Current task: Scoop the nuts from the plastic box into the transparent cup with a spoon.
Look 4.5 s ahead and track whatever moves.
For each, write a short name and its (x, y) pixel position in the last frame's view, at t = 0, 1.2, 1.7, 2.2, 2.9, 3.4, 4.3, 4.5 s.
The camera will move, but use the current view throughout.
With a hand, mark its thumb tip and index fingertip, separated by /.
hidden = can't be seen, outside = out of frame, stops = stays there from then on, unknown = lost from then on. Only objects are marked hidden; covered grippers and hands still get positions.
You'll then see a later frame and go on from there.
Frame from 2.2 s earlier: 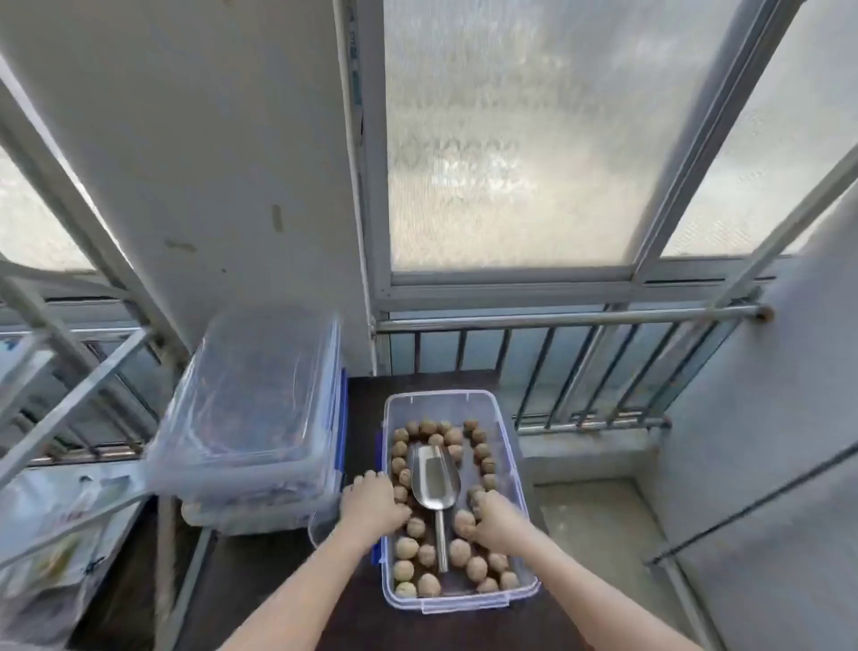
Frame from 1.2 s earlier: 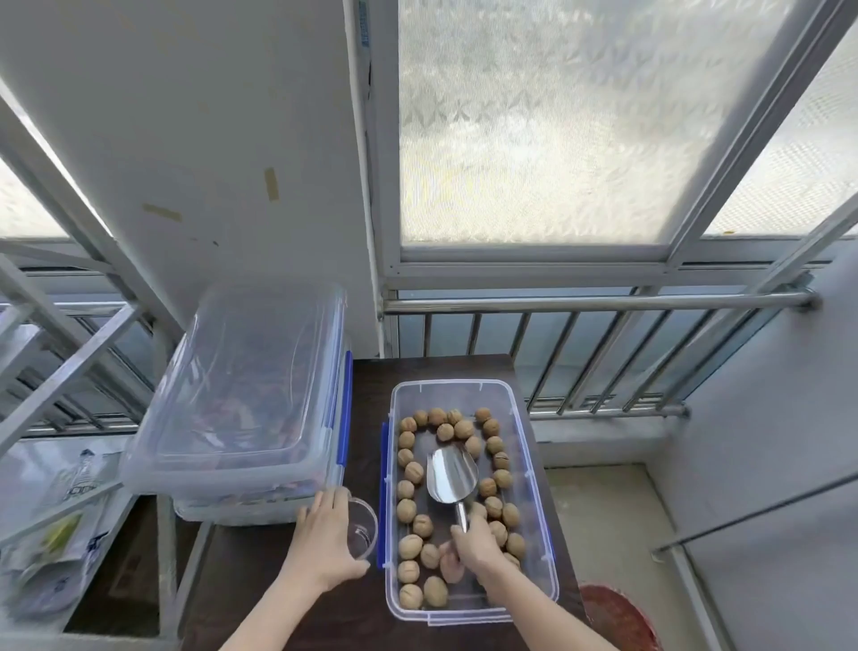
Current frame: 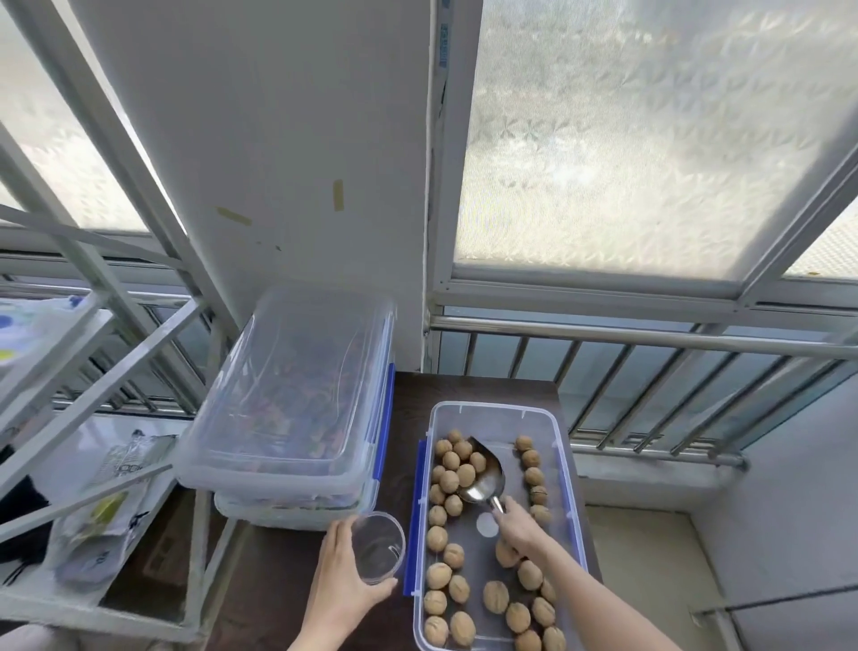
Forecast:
metal scoop: (484, 483) (477, 554) (514, 537) (531, 526) (473, 541) (466, 541) (488, 522) (486, 532)
transparent plastic cup: (374, 548) (402, 551) (396, 552) (392, 539) (384, 544) stops
scooped walnuts: (460, 467) (462, 557) (388, 554) (383, 546) (376, 552) stops
left hand: (399, 587)/(371, 517) (430, 587)/(413, 511) (421, 578)/(409, 521) (420, 569)/(391, 509) (413, 581)/(383, 516) (412, 577)/(384, 514) (412, 571)/(383, 511) (418, 568)/(393, 511)
right hand: (495, 511)/(492, 514) (516, 551)/(533, 578) (561, 535)/(585, 554) (563, 571)/(557, 544) (496, 592)/(503, 562) (483, 575)/(481, 581) (526, 570)/(527, 581) (542, 576)/(544, 585)

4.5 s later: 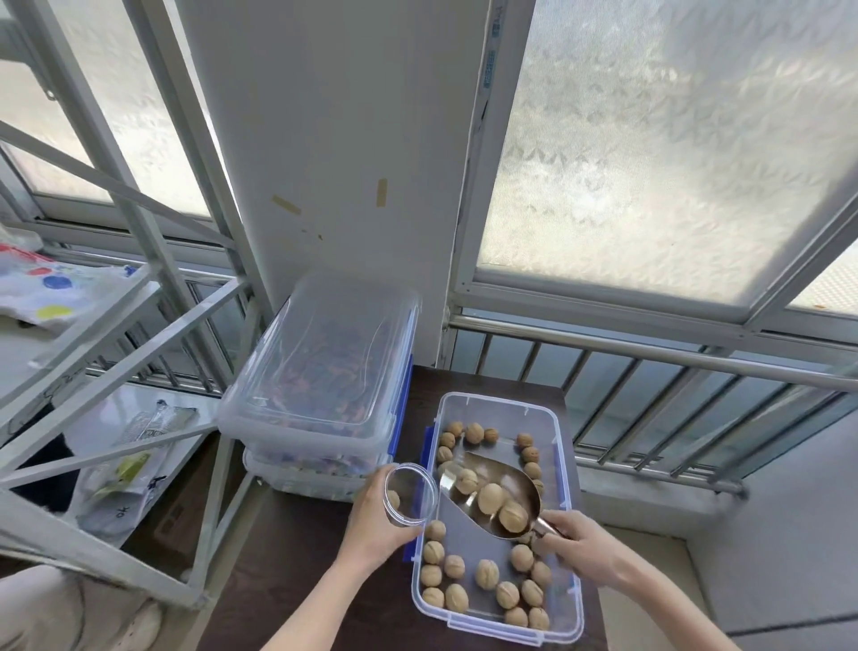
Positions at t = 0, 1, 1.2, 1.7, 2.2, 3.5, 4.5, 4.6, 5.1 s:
metal scoop: (497, 498) (524, 431) (513, 423) (528, 480) (507, 548) (467, 498) (479, 554) (470, 554) (473, 567)
transparent plastic cup: (408, 497) (396, 483) (406, 486) (408, 508) (410, 503) (411, 502) (407, 506) stops
scooped walnuts: (394, 501) (388, 492) (398, 495) (399, 517) (402, 511) (412, 508) (405, 505) stops
left hand: (433, 527)/(414, 473) (420, 515)/(401, 462) (427, 518)/(406, 460) (428, 546)/(412, 485) (431, 539)/(416, 480) (427, 537)/(419, 473) (427, 542)/(414, 487) stops
right hand: (545, 544)/(546, 551) (557, 449)/(549, 444) (545, 435)/(540, 432) (561, 487)/(553, 482) (537, 555)/(557, 576) (520, 510)/(541, 511) (513, 545)/(524, 544) (503, 554)/(516, 561) (506, 572)/(526, 590)

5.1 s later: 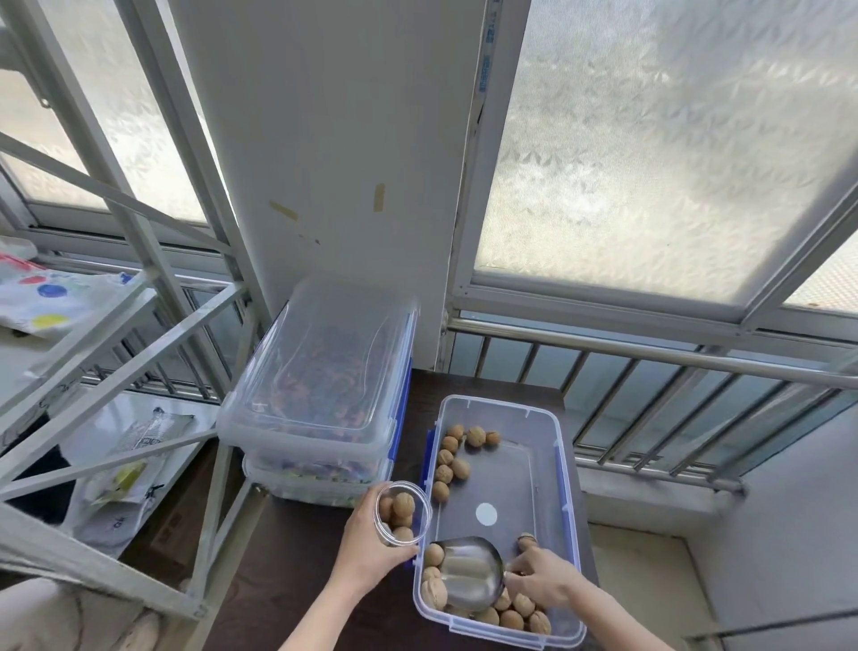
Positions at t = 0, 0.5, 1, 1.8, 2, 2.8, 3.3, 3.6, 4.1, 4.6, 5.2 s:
metal scoop: (472, 573) (487, 541) (498, 507) (510, 553) (515, 558) (515, 573) (482, 565) (486, 558) (512, 538) (472, 510) (472, 513)
right hand: (506, 578)/(526, 595) (526, 570)/(533, 573) (538, 535)/(553, 542) (550, 545)/(558, 538) (560, 546)/(555, 535) (551, 570)/(562, 569) (533, 584)/(546, 583) (530, 587)/(546, 584) (556, 569)/(563, 582) (517, 536)/(536, 537) (519, 536)/(544, 530)

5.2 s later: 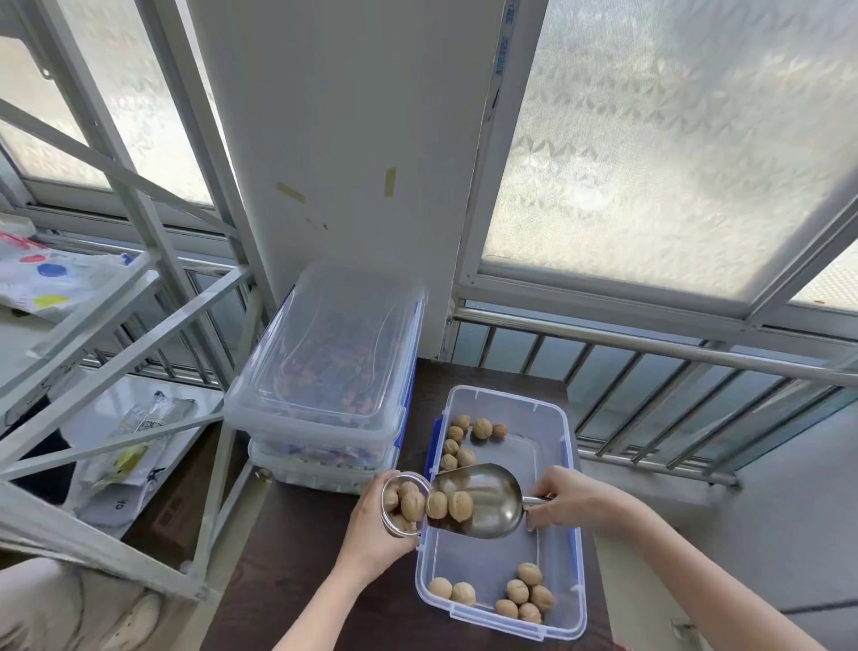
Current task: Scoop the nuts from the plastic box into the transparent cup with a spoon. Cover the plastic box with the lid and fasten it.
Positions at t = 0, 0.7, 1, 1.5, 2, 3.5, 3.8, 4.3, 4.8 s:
metal scoop: (483, 501) (487, 501) (473, 496) (471, 498) (480, 496) (507, 503) stops
transparent plastic cup: (405, 505) (408, 508) (408, 508) (409, 506) (403, 502) (387, 510) stops
scooped walnuts: (404, 505) (407, 508) (406, 505) (407, 503) (404, 501) (387, 509) stops
left hand: (421, 538)/(408, 479) (425, 548)/(416, 483) (423, 542)/(413, 479) (423, 538)/(412, 476) (422, 537)/(408, 480) (414, 554)/(373, 488) (329, 472)/(309, 452) (267, 360)/(255, 356) (276, 372)/(251, 349)
right hand: (529, 523)/(554, 518) (528, 528)/(541, 538) (515, 519)/(532, 522) (513, 525)/(527, 529) (519, 538)/(518, 553) (497, 532)/(506, 539) (490, 442)/(493, 463) (374, 378)/(417, 364) (386, 372)/(424, 345)

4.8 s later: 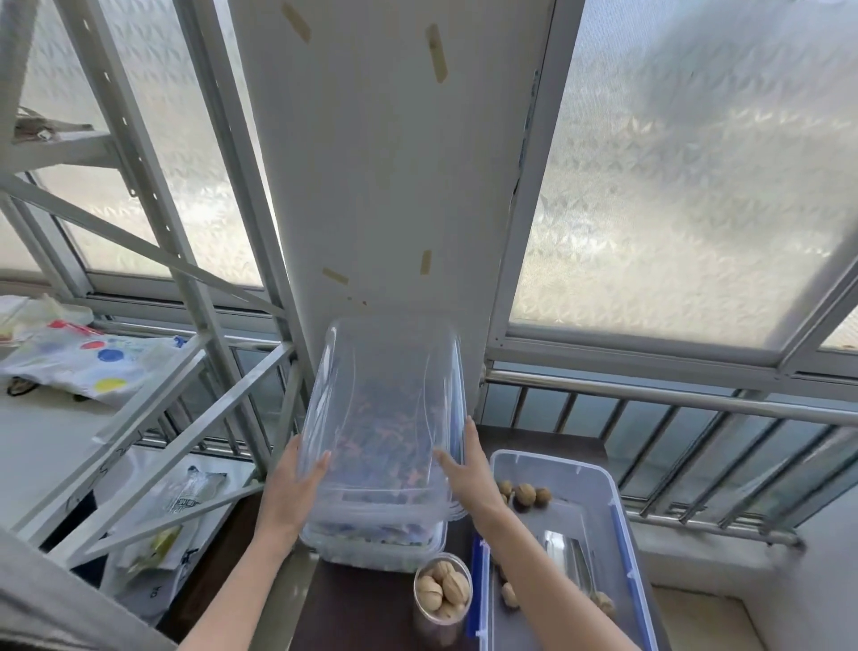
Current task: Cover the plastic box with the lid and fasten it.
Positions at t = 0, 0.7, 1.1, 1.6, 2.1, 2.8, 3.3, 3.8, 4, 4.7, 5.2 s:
clear plastic box lid: (383, 419) (584, 565) (562, 582) (565, 579) (570, 586) (570, 580) (566, 579) (577, 579) stops
left hand: (334, 451)/(306, 428) (526, 606)/(489, 564) (504, 636)/(472, 594) (508, 629)/(475, 590) (518, 642)/(486, 598) (515, 627)/(484, 586) (514, 640)/(481, 601) (525, 634)/(468, 591) (544, 627)/(483, 608) (523, 641)/(486, 593) outside/(506, 612)
right hand: (437, 445)/(470, 415) (660, 621)/(675, 586) (629, 640)/(648, 604) (633, 637)/(651, 604) (640, 645)/(655, 611) (642, 635)/(659, 606) (634, 639)/(649, 607) (639, 636)/(658, 627) (643, 639)/(654, 635) (654, 633)/(665, 603) (651, 625)/(664, 601)

